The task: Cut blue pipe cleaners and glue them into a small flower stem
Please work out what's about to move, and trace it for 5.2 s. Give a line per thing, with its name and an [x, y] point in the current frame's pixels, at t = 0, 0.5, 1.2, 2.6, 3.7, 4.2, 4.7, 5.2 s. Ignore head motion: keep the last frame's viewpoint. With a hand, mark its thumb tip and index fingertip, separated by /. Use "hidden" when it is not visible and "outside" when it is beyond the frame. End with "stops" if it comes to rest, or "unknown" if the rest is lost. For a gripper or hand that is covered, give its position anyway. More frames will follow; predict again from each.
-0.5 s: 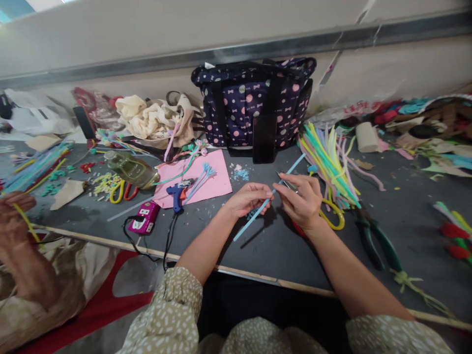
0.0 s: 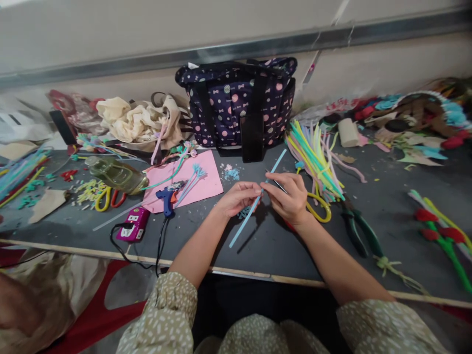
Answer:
light blue pipe cleaner: [259, 198] [256, 205] [259, 198] [253, 189] [252, 188] [260, 191] [263, 196] [263, 199]
left hand: [261, 191]/[257, 195] [263, 192]/[258, 196] [264, 191]/[260, 194] [255, 180]/[255, 177] [255, 180]/[255, 177] [265, 191]/[266, 192] [272, 195]/[269, 200] [270, 197]/[267, 199]
right hand: [269, 191]/[261, 186] [268, 191]/[260, 187] [268, 189]/[263, 186] [261, 188]/[255, 180] [259, 194]/[252, 193] [264, 190]/[260, 189] [271, 179]/[273, 180] [269, 187]/[258, 179]

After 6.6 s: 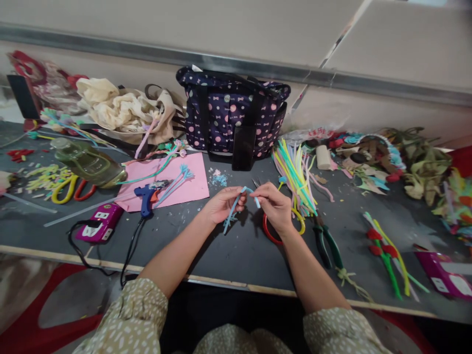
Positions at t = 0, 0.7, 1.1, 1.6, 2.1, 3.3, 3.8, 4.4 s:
left hand: [243, 191]/[243, 195] [244, 194]/[245, 197] [245, 196]/[245, 199] [249, 191]/[245, 195] [248, 190]/[244, 193] [248, 194]/[242, 193] [247, 192]/[242, 190] [246, 192]/[244, 185]
right hand: [257, 198]/[251, 196] [254, 198]/[256, 199] [253, 199]/[255, 200] [250, 199]/[254, 189] [253, 198]/[248, 196] [271, 185]/[268, 189] [276, 182]/[274, 185] [269, 184]/[270, 176]

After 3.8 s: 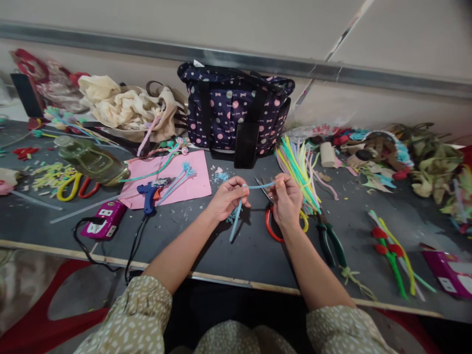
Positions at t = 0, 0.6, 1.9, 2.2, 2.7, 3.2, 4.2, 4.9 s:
light blue pipe cleaner: [243, 193] [247, 186] [270, 298] outside outside outside outside outside
left hand: [250, 190]/[244, 187] [248, 190]/[246, 183] [284, 335]/[268, 294] outside outside outside outside outside
right hand: [279, 179]/[277, 183] [272, 182]/[273, 174] [272, 299]/[265, 284] outside outside outside outside outside

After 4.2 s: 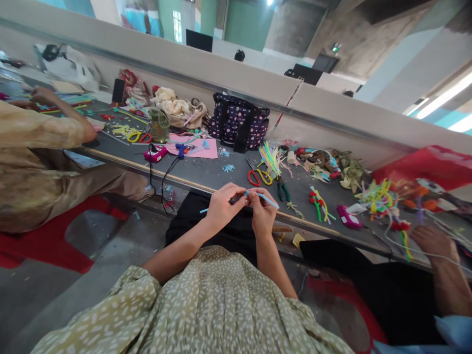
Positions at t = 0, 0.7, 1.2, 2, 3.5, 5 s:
left hand: [247, 197]/[249, 195] [248, 203]/[245, 205] [249, 202]/[247, 204] [251, 204]/[247, 206] stops
right hand: [251, 193]/[249, 194] [250, 196]/[250, 200] [251, 198]/[250, 200] [251, 198]/[249, 200] [254, 196]/[250, 200] [255, 202]/[255, 201]

